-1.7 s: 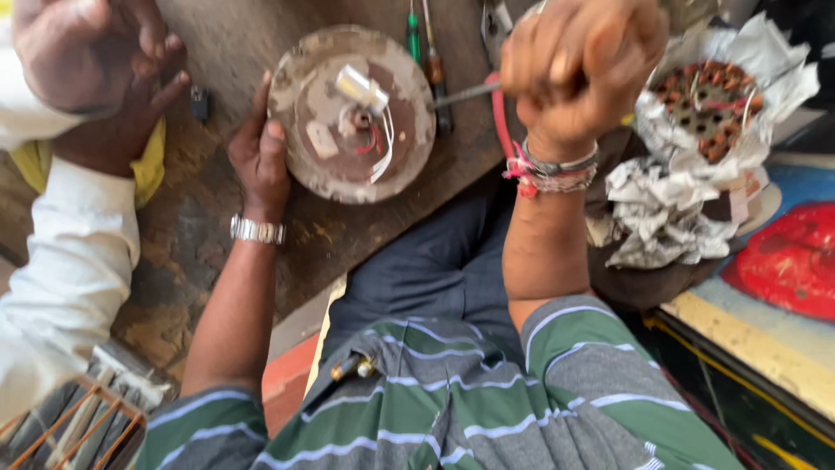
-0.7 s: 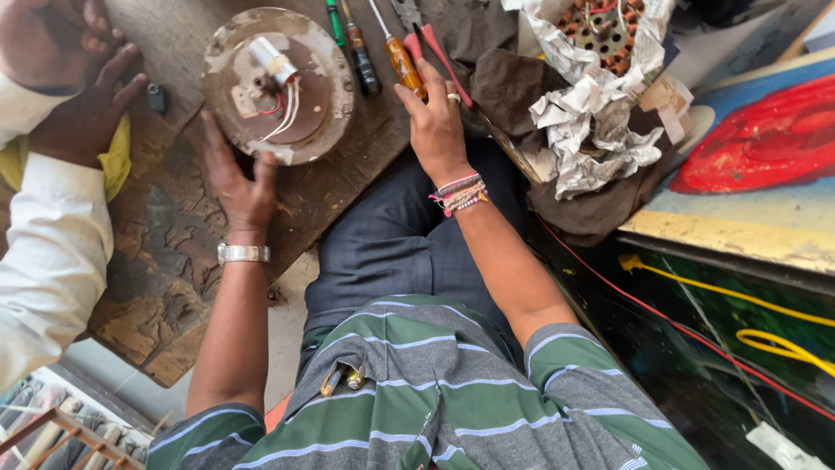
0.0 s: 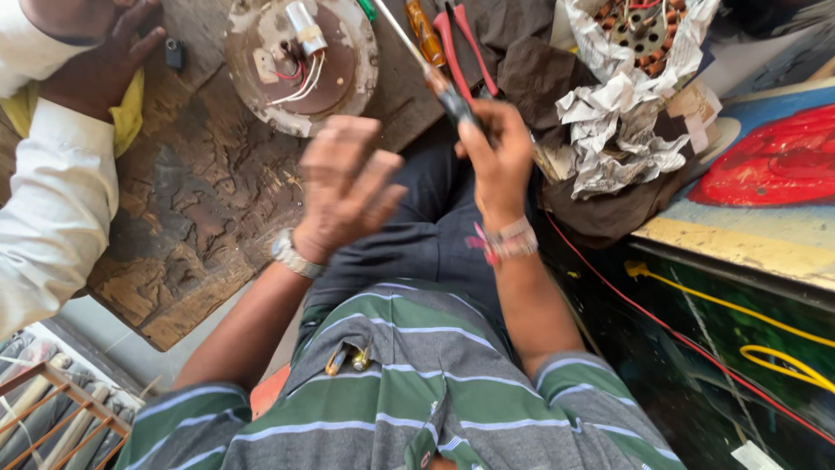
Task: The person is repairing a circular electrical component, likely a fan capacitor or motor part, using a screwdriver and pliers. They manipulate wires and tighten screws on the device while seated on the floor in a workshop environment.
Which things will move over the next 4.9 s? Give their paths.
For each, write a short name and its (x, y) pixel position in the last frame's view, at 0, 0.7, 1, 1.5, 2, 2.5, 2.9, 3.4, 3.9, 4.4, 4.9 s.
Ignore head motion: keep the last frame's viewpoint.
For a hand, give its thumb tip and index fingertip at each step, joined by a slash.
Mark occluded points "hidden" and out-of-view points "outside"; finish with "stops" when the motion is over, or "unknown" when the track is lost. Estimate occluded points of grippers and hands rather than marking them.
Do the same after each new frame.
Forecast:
large black-handled screwdriver: (434, 78) (412, 198) (395, 169) (353, 133) (441, 116) (430, 107) (427, 112) (420, 102) (421, 106) (418, 108) (413, 100)
red-handled pliers: (454, 23) (450, 43) (466, 49) (494, 161) (493, 187) (499, 169) (500, 167) (577, 347) (503, 227) (502, 239) (516, 212)
left hand: (400, 186)/(391, 153) (467, 237)/(490, 203) (443, 217)/(441, 198) (399, 129)/(397, 125) (506, 162)/(485, 149) (487, 140)/(457, 131) (486, 136)/(455, 134) (482, 112)/(451, 116) (482, 128)/(449, 132) (476, 125)/(445, 132) (467, 153)/(450, 132)
right hand: (466, 127)/(473, 112) (446, 98)/(460, 72) (492, 69)/(484, 76) (466, 202)/(476, 201) (469, 195)/(499, 174) (468, 202)/(492, 173) (469, 200)/(494, 171) (485, 225)/(520, 223) (458, 220)/(492, 216) (461, 220)/(493, 220) (469, 208)/(499, 209)

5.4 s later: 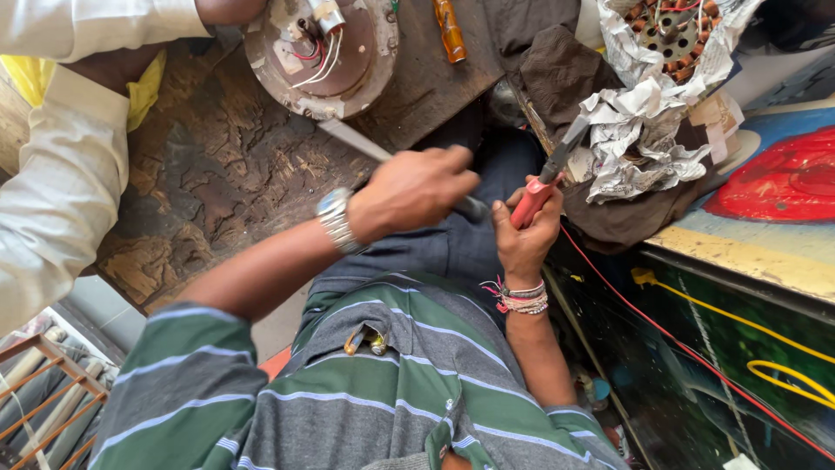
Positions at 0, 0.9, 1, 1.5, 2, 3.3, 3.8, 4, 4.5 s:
round metal fan motor housing: (321, 44) (330, 66) (322, 59) (315, 61) stops
large black-handled screwdriver: (404, 167) (341, 118) (338, 114) (406, 130) (444, 104) (439, 102) (437, 97) (435, 97) (396, 152)
red-handled pliers: (540, 188) (488, 182) (488, 180) (499, 176) (502, 176) (498, 174) (570, 338) (509, 226) (525, 222)
left hand: (454, 196)/(452, 188) (381, 106)/(392, 79) (379, 99)/(393, 62) (446, 160)/(457, 147) (492, 137)/(467, 130) (496, 118)/(465, 121) (492, 104)/(460, 109) (482, 116)/(450, 122) (454, 161)/(452, 159)
right hand: (494, 201)/(531, 180) (462, 209)/(485, 184) (462, 208)/(486, 184) (466, 203)/(490, 179) (468, 204)/(490, 182) (465, 203)/(487, 182) (480, 240)/(518, 259) (472, 225)/(496, 226) (478, 227)/(513, 217)

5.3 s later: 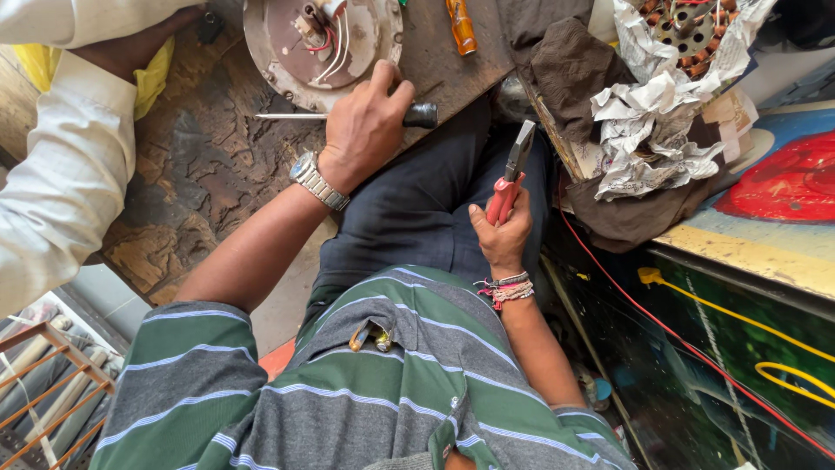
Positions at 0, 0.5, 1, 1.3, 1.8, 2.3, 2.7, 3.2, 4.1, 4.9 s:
large black-handled screwdriver: (350, 116) (476, 108) (452, 92) (453, 90) (453, 86) (450, 85) (449, 95) (444, 92) (443, 90) (442, 104)
red-handled pliers: (509, 183) (518, 184) (523, 179) (522, 181) (529, 186) (512, 211) (519, 220) (525, 229) (569, 321) (523, 216)
left hand: (395, 105)/(401, 98) (540, 143)/(514, 128) (507, 120)/(482, 112) (508, 111)/(481, 108) (510, 85)/(482, 97) (503, 89)/(473, 97) (504, 114)/(472, 116) (499, 99)/(472, 108) (493, 85)/(469, 97) (498, 124)/(466, 127)
right hand: (472, 206)/(497, 188) (479, 202)/(506, 187) (479, 201)/(505, 187) (480, 204)/(505, 188) (486, 206)/(515, 187) (474, 209)/(509, 203) (478, 219)/(513, 211) (483, 223)/(519, 216) (481, 210)/(515, 198) (482, 218)/(519, 206)

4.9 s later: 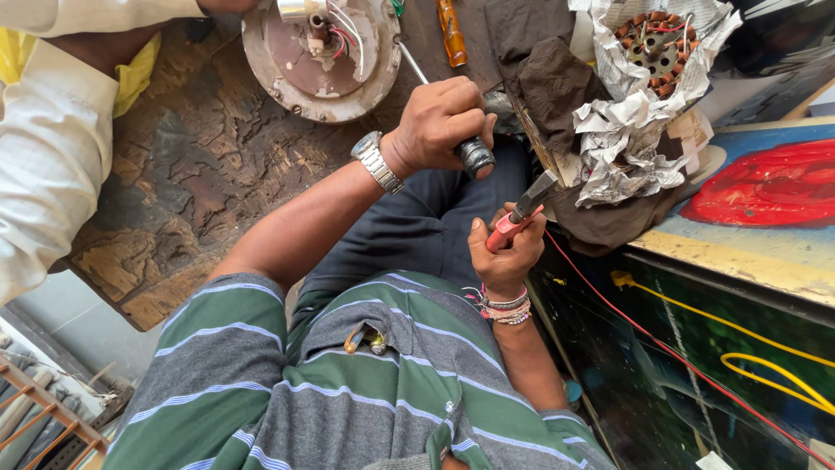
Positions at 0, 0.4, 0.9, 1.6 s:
large black-handled screwdriver: (445, 107) (444, 101) (445, 96) (501, 43)
red-handled pliers: (514, 219) (562, 280) (499, 223) (581, 57)
left hand: (497, 129)/(467, 130) (496, 107)/(470, 119) (493, 115)/(469, 126) (529, 30)/(538, 22)
right hand: (475, 221)/(510, 209) (503, 238)/(539, 241) (465, 216)/(494, 216) (544, 111)/(594, 63)

